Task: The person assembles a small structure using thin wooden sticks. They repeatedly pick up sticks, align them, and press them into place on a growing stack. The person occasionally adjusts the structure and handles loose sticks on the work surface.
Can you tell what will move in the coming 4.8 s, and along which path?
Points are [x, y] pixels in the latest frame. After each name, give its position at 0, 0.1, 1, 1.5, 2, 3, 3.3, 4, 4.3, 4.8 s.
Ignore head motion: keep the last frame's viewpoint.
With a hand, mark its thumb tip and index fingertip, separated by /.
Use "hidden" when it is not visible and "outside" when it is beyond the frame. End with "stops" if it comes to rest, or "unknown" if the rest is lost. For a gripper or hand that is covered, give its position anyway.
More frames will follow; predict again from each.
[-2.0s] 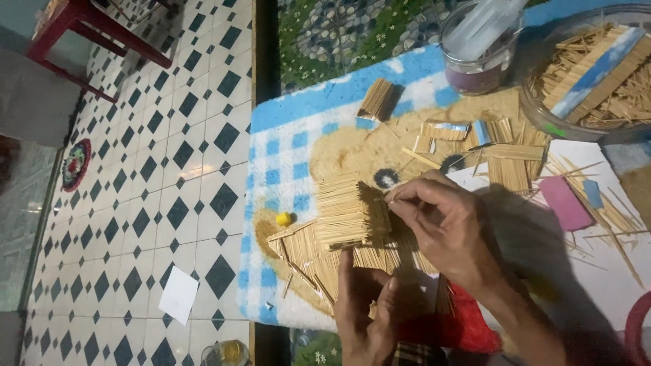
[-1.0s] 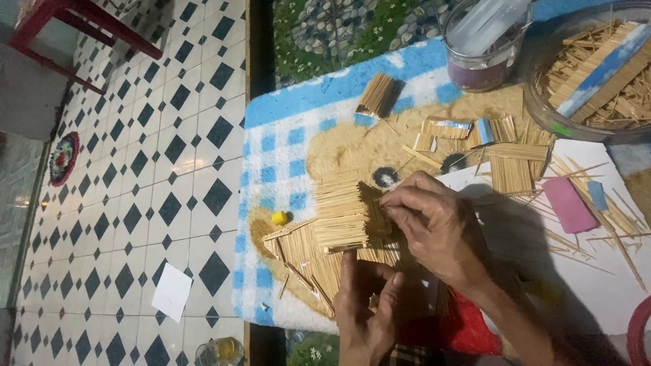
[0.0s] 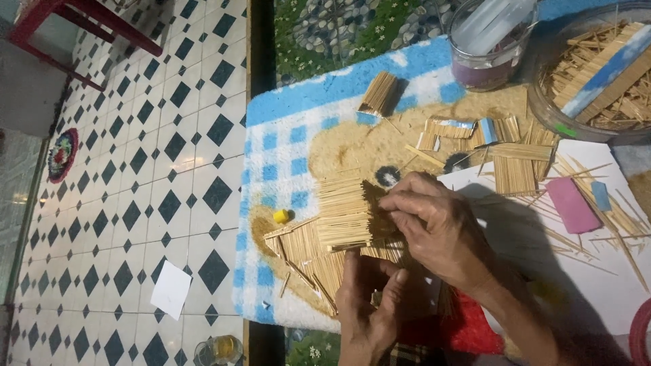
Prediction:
thin wooden stick: [379, 203] [379, 204] [376, 205] [374, 207] [376, 207] hidden hidden hidden hidden [477, 205]
left hand: [405, 276]/[390, 272] [407, 276]/[389, 271] [403, 279]/[374, 245] [405, 278]/[375, 250] [403, 278]/[377, 247] [402, 279]/[375, 247] [401, 280]/[370, 242] [403, 280]/[375, 247] stops
right hand: [396, 215]/[384, 209] [394, 214]/[383, 209] [391, 215]/[382, 207] [390, 212]/[383, 208] [394, 215]/[383, 210] [394, 212]/[383, 210] [393, 214]/[383, 212] [394, 214]/[384, 214] [392, 213]/[387, 211] [499, 208]/[496, 198]

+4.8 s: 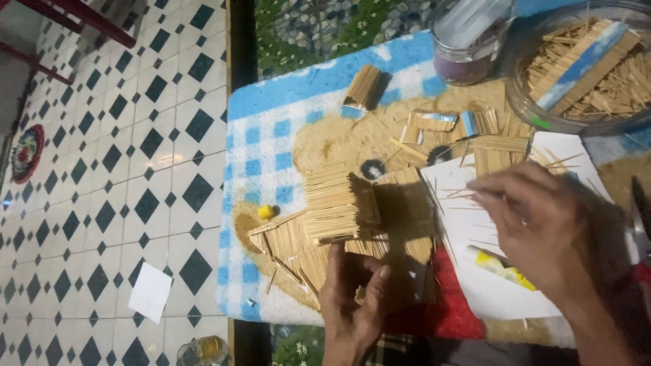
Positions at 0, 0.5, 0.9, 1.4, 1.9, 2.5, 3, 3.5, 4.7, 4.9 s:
thin wooden stick: [460, 194] [443, 240] [436, 255] [439, 287] [439, 287] hidden hidden hidden hidden hidden
thin wooden stick: hidden hidden hidden [466, 194] [465, 197] [466, 171] [374, 182] [386, 179] [371, 199] [371, 199]
left hand: [387, 271]/[363, 243] [392, 279]/[350, 236] [392, 284]/[347, 235] [387, 283]/[341, 235] [386, 286]/[341, 237] [385, 307]/[338, 251] [382, 298]/[340, 248] [392, 284]/[349, 238] [391, 277]/[348, 234] [392, 274]/[362, 240]
right hand: [481, 198]/[478, 188] [440, 257]/[450, 245] [439, 248]/[448, 244] [477, 222]/[482, 217] [493, 196]/[489, 201] [487, 186]/[479, 176] [370, 200]/[369, 180] [390, 187]/[393, 180] [382, 202]/[379, 198] [388, 206]/[376, 196]

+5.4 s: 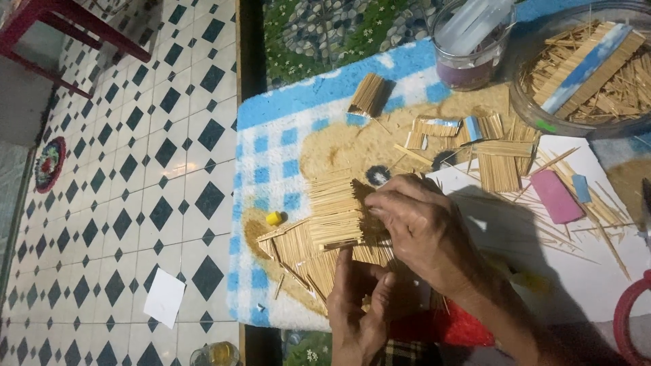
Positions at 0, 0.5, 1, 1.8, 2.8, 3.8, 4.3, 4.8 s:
thin wooden stick: [366, 207] [364, 207] [365, 207] [528, 168] hidden hidden hidden hidden
thin wooden stick: hidden hidden hidden hidden [463, 199] outside outside outside
left hand: [391, 280]/[351, 240] [393, 281]/[355, 243] [391, 282]/[350, 241] [384, 294]/[345, 243] outside/[353, 333] outside outside outside
right hand: [385, 213]/[372, 203] [381, 211]/[370, 200] [380, 213]/[371, 203] [549, 171]/[540, 156] [484, 204]/[494, 205] outside outside outside

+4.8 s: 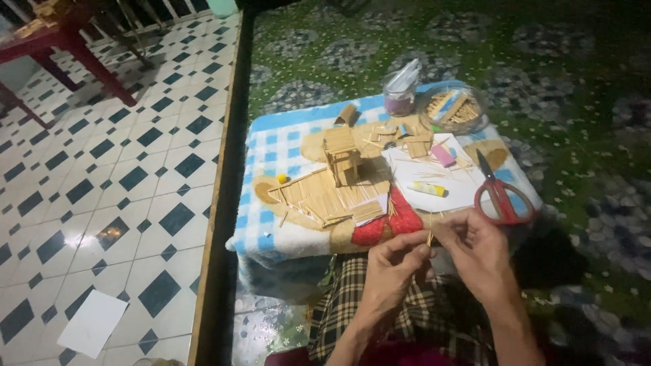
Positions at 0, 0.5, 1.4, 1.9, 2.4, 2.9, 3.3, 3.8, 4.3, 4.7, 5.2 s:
thin wooden stick: [430, 235] [446, 249] [431, 243] [418, 236] [433, 243] [438, 247] [440, 241] [439, 234] [478, 209] [473, 174] [437, 159]
left hand: [426, 251]/[431, 237] [439, 262]/[447, 246] [428, 255]/[429, 248] [419, 248]/[421, 241] [433, 255]/[434, 243] [432, 254]/[440, 243] [426, 249]/[439, 242] [431, 252]/[433, 246] [421, 222]/[427, 218] [442, 169]/[444, 154] [434, 162]/[433, 166]
right hand: [438, 232]/[439, 228] [452, 230]/[448, 235] [445, 238]/[444, 233] [440, 210]/[435, 202] [434, 233]/[431, 224] [443, 229]/[437, 227] [449, 224]/[444, 221] [452, 225]/[439, 228] [493, 199]/[490, 199] [480, 172]/[483, 172] [439, 167]/[438, 167]

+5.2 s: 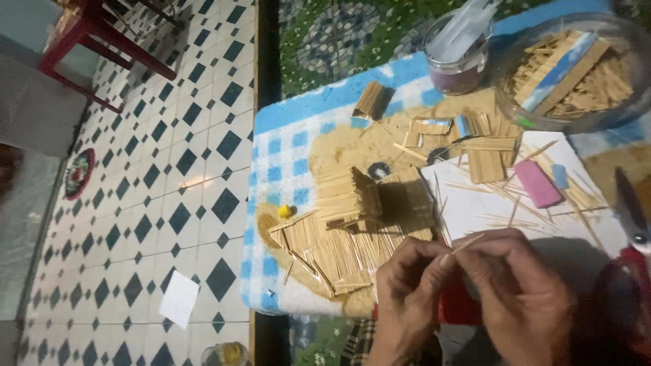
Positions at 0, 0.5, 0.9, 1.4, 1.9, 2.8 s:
thin wooden stick: [463, 246] [424, 160] [378, 167] [372, 175] [371, 176] hidden
left hand: [452, 262]/[452, 263] [400, 270]/[393, 249] [389, 259]/[360, 230] [388, 261]/[360, 231] stops
right hand: [466, 262]/[463, 261] [422, 181]/[422, 176] [383, 181]/[382, 176] [376, 183]/[375, 179] [376, 186]/[375, 179] [382, 192]/[374, 191]

